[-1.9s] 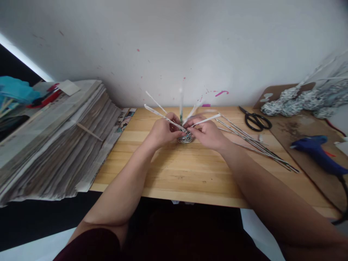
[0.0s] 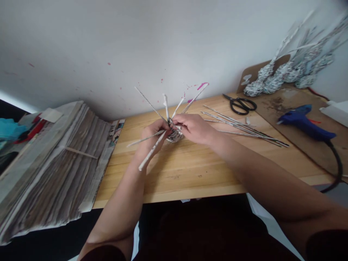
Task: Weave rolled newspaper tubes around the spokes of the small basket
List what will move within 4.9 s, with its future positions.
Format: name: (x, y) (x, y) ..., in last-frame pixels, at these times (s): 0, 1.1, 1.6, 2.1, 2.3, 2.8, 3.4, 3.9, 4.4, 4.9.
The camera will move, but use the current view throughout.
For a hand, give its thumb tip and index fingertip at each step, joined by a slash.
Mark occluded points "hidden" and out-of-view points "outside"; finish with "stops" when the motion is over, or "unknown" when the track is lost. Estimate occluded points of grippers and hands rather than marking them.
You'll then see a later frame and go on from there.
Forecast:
left hand: (170, 132)/(169, 133) (169, 126)/(169, 126) (175, 132)/(174, 132) (176, 131)/(176, 131) (177, 129)/(175, 131) (173, 128)/(173, 129) (171, 125)/(171, 129) (177, 130)/(173, 127) (175, 133)/(174, 133) (170, 128)/(171, 129)

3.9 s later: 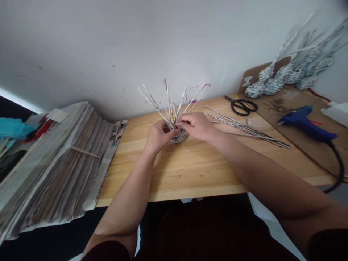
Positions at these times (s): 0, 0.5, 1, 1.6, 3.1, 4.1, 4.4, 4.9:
left hand: (179, 130)/(175, 127) (177, 133)/(176, 133) (173, 128)/(173, 130) (179, 130)/(178, 130) (175, 130)/(175, 130) (172, 132)/(173, 128) (169, 133)/(168, 129) (166, 127)/(168, 127)
right hand: (176, 124)/(179, 128) (174, 126)/(172, 130) (174, 123)/(175, 128) (176, 118)/(184, 127) (178, 133)/(177, 130) stops

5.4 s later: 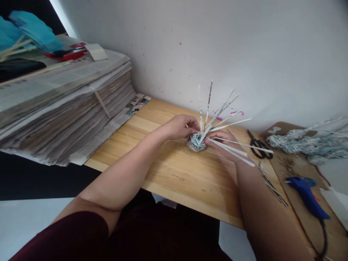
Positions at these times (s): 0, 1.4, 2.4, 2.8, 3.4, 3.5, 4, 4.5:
left hand: (193, 133)/(198, 133) (192, 140)/(196, 136) (199, 136)/(201, 134) (199, 138)/(202, 135) (196, 135)/(195, 134) stops

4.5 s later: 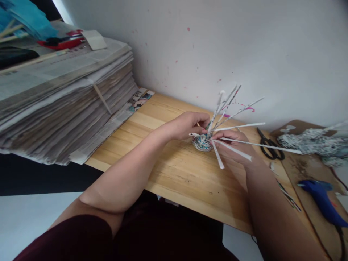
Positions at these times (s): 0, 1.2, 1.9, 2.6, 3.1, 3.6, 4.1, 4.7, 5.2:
left hand: (204, 132)/(204, 132) (204, 139)/(203, 135) (209, 135)/(202, 132) (208, 144)/(205, 141) (204, 139)/(201, 138) (204, 141)/(200, 139) (207, 141)/(202, 138) (207, 142)/(202, 136) (207, 132)/(201, 119)
right hand: (210, 142)/(211, 141) (208, 142)/(210, 145) (207, 142)/(205, 141) (209, 142)/(209, 139) (212, 145)/(210, 143) (212, 140)/(207, 136) (215, 138)/(209, 139) (207, 140)/(205, 138) (205, 141)/(202, 141)

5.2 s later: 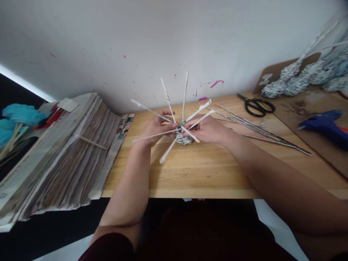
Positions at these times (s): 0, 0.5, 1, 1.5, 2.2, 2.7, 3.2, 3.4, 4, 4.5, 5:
left hand: (180, 126)/(174, 117) (181, 124)/(180, 125) (182, 124)/(175, 124) (184, 125)/(172, 117) (182, 130)/(178, 130) (180, 132)/(178, 131) (183, 131)/(179, 130) (187, 135)/(178, 131) (185, 131)/(181, 125) (186, 131)/(184, 127) (185, 124)/(184, 126)
right hand: (185, 133)/(182, 135) (184, 133)/(182, 134) (184, 133)/(183, 134) (184, 133)/(183, 134) (181, 133)/(184, 135) (185, 132)/(182, 133) (185, 132)/(182, 133) (184, 132)/(181, 132) (185, 130)/(179, 132) (188, 127)/(182, 126) (188, 126)/(185, 122)

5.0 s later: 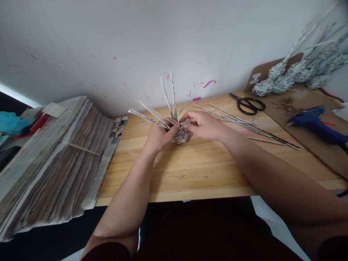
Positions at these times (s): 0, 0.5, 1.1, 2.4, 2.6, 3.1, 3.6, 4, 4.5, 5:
left hand: (180, 125)/(179, 127) (179, 127)/(176, 129) (179, 131)/(176, 133) (179, 128)/(175, 131) (179, 128)/(176, 131) (182, 130)/(178, 130) (180, 130)/(175, 131) (178, 127)/(173, 131) (180, 128)/(176, 130) (183, 128)/(181, 131)
right hand: (184, 126)/(180, 123) (185, 126)/(181, 121) (186, 124)/(182, 127) (185, 128)/(180, 127) (182, 131)/(180, 127) (181, 126)/(180, 126) (181, 122)/(183, 124) (187, 119)/(188, 120) (179, 122)/(181, 122) (178, 121)/(176, 124)

